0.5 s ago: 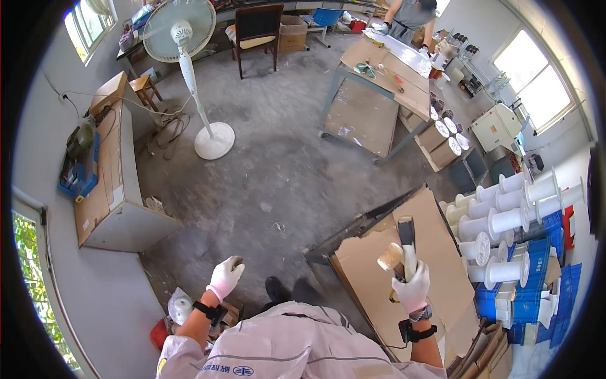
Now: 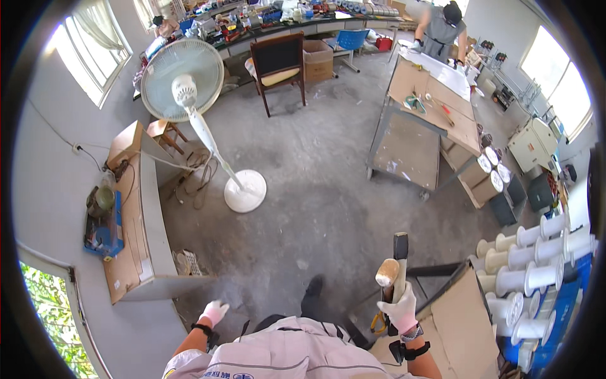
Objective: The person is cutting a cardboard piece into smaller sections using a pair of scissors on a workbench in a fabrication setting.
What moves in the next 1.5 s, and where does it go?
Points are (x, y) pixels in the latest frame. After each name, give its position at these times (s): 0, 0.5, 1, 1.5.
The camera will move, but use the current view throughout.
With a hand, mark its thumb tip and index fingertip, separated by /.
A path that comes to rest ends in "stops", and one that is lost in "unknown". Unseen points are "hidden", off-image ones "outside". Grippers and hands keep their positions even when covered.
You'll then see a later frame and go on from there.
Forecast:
bunch of hand tools (brush, wooden mallet, scissors): (395, 277) (374, 183) (364, 112) (309, 50)
left hand: (228, 305)/(223, 303) (231, 224)/(228, 226) (316, 103)/(318, 105) (269, 98)/(266, 104)
right hand: (380, 302)/(396, 285) (361, 203)/(379, 192) (354, 125)/(365, 117) (310, 57)/(314, 52)

